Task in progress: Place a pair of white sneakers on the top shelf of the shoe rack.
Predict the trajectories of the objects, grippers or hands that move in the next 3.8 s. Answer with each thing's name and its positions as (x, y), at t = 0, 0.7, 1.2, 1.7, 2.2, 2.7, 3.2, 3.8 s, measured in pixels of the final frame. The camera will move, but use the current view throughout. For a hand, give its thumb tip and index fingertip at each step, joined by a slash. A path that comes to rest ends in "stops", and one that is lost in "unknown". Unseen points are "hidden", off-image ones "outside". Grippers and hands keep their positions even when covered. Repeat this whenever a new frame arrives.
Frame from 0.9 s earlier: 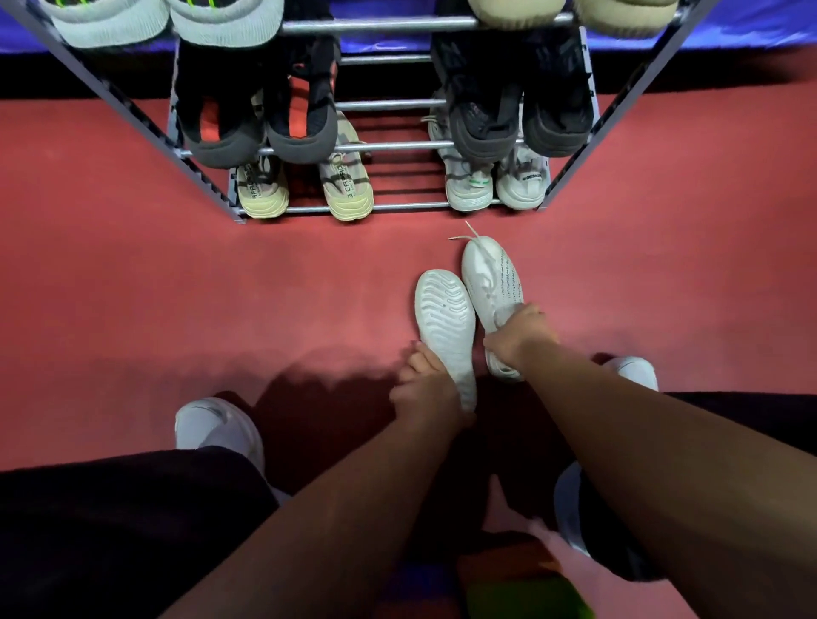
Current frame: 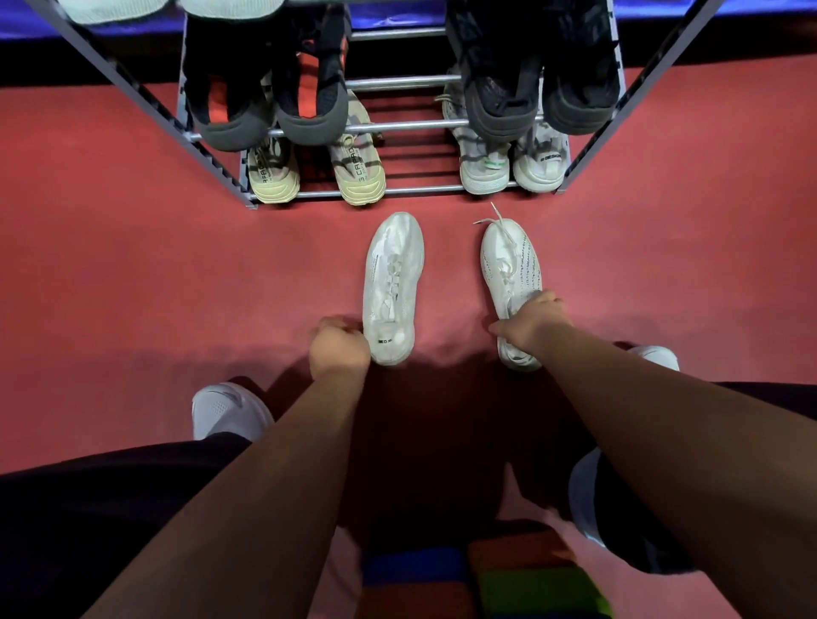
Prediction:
white sneaker: (392, 288) (388, 284) (335, 237) hidden hidden hidden hidden hidden
white sneaker: (513, 288) (513, 279) (511, 203) hidden hidden hidden outside outside
left hand: (357, 333)/(356, 326) (397, 331)/(351, 272) (350, 280)/(284, 251) unknown
right hand: (486, 325)/(545, 302) (498, 316)/(524, 304) (525, 195)/(565, 201) unknown

